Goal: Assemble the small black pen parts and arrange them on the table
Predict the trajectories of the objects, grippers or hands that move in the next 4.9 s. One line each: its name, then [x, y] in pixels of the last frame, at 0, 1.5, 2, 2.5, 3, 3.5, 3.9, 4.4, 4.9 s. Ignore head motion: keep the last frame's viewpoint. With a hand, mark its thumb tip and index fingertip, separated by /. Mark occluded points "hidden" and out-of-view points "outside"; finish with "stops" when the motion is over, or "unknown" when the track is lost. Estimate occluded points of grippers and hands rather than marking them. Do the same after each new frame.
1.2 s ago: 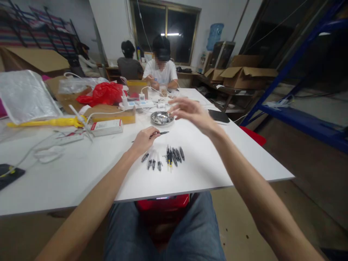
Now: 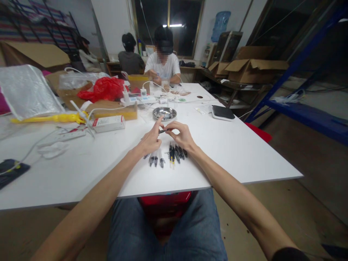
black pen grip section: [169, 130] [170, 129] [171, 129] [170, 130] [171, 130] [174, 132] [172, 131] [177, 125] [178, 126]
left hand: [157, 141]/[163, 115] [163, 132]/[162, 135] [163, 134]/[160, 138] [165, 135]/[164, 136] [165, 134]/[165, 136] [165, 135]/[164, 136] [164, 134]/[163, 134] [160, 131]/[160, 135] [159, 131]/[159, 134]
right hand: [165, 131]/[163, 131] [167, 129]/[167, 128] [165, 132]/[166, 130] [165, 129]/[166, 132] [164, 131]/[165, 131] [164, 132]/[167, 134] [165, 134]/[165, 132] [172, 129]/[172, 126] [172, 130]/[171, 126]

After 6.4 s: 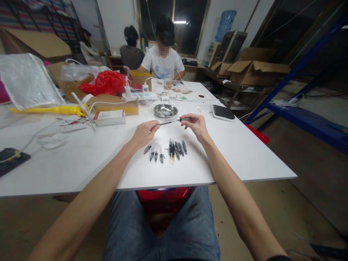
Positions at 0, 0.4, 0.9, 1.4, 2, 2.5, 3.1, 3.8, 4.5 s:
thin black pen refill: [164, 123] [164, 123] [164, 123] [166, 124] [165, 129] [164, 129] [167, 130] [163, 125] [166, 128]
black pen grip section: [185, 119] [187, 118] [185, 119] [181, 121] [171, 128] [171, 128] [172, 130] [172, 124] [173, 127]
left hand: [159, 126]/[158, 130] [158, 125]/[158, 130] [159, 126]/[158, 130] [159, 127]/[158, 131] [165, 133]/[169, 124] [164, 131]/[165, 126] [167, 135]/[172, 121] [159, 127]/[159, 128] [162, 127]/[160, 131]
right hand: [180, 122]/[180, 118] [182, 121]/[183, 117] [180, 122]/[180, 118] [176, 124]/[176, 120] [163, 129]/[163, 129] [166, 126]/[171, 129] [169, 123]/[172, 135] [169, 124]/[171, 125] [172, 120]/[174, 132]

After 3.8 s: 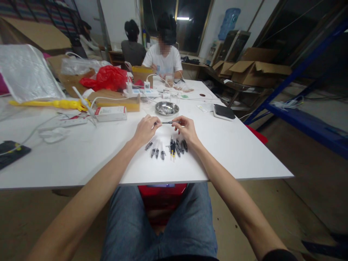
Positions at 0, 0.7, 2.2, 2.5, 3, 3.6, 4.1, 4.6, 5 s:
thin black pen refill: [165, 123] [167, 126] [165, 128] stops
black pen grip section: [173, 123] [174, 125] [173, 128] stops
left hand: [161, 125]/[161, 126] [164, 125]/[162, 129] [158, 130]/[158, 130] [154, 125]/[155, 127] [150, 140]/[147, 142] [150, 139]/[152, 141] [149, 140]/[151, 141] [150, 140]/[151, 141] [149, 140]/[152, 139]
right hand: [171, 121]/[173, 123] [175, 118]/[176, 130] [173, 129]/[174, 130] [178, 126]/[177, 125] [181, 132]/[179, 130] [175, 140]/[172, 139] [168, 137]/[174, 138] [172, 134]/[172, 135] [174, 134]/[174, 135]

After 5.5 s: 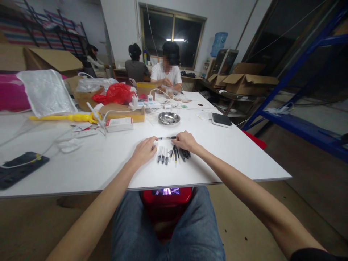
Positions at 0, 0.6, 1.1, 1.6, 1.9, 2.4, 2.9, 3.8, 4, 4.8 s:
thin black pen refill: hidden [174, 152] [173, 149] [182, 128] [181, 129] [176, 129] [177, 129] [175, 130] [177, 130] [170, 135]
left hand: [154, 146]/[158, 141] [154, 146]/[158, 141] [153, 147]/[158, 142] [154, 145]/[159, 141] [152, 139]/[159, 134] [168, 133]/[169, 132] [166, 134]/[167, 136] [167, 136]/[167, 138] stops
right hand: [173, 140]/[178, 144] [173, 144]/[175, 144] [175, 142]/[176, 143] [185, 124]/[185, 128] [184, 125]/[184, 128] [180, 125]/[179, 128] [181, 126]/[180, 128] [178, 127]/[178, 129] [181, 125]/[181, 128] [173, 133]/[172, 136]

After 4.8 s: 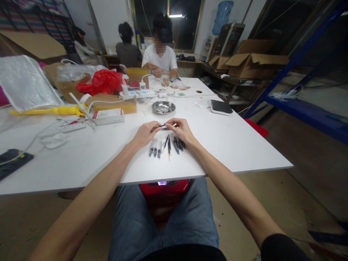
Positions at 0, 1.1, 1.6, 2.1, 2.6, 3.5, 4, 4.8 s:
tiny metal pen spring: hidden hidden hidden hidden [164, 143] [166, 125] [165, 126] [165, 128]
left hand: [162, 128]/[161, 130] [154, 125]/[155, 129] [155, 126]/[156, 131] [156, 127]/[156, 131] [156, 128]/[157, 131] [158, 129]/[160, 132] stops
right hand: [164, 124]/[165, 127] [162, 146]/[161, 143] [163, 143]/[163, 145] [167, 140]/[164, 146] [167, 141]/[164, 146] [167, 126]/[167, 127] stops

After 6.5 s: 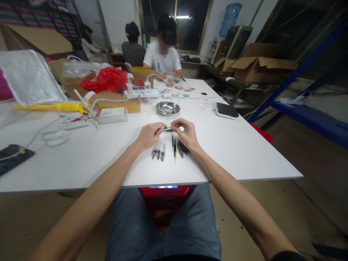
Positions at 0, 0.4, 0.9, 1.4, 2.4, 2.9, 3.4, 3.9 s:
thin black pen refill: [163, 129] [163, 129] [159, 132] [156, 132] stops
black pen grip section: hidden hidden hidden hidden [185, 131] [182, 121] [179, 123] [177, 125]
left hand: [163, 129]/[167, 129] [162, 130]/[167, 129] [170, 133]/[169, 133] [167, 129]/[167, 129] [167, 133]/[166, 136] [166, 129]/[166, 132] stops
right hand: [171, 127]/[171, 126] [171, 127]/[171, 126] [166, 126]/[172, 128] [172, 121]/[170, 128] [185, 134]/[180, 132] [174, 122]/[176, 118] [171, 121]/[173, 123] [169, 124]/[171, 125]

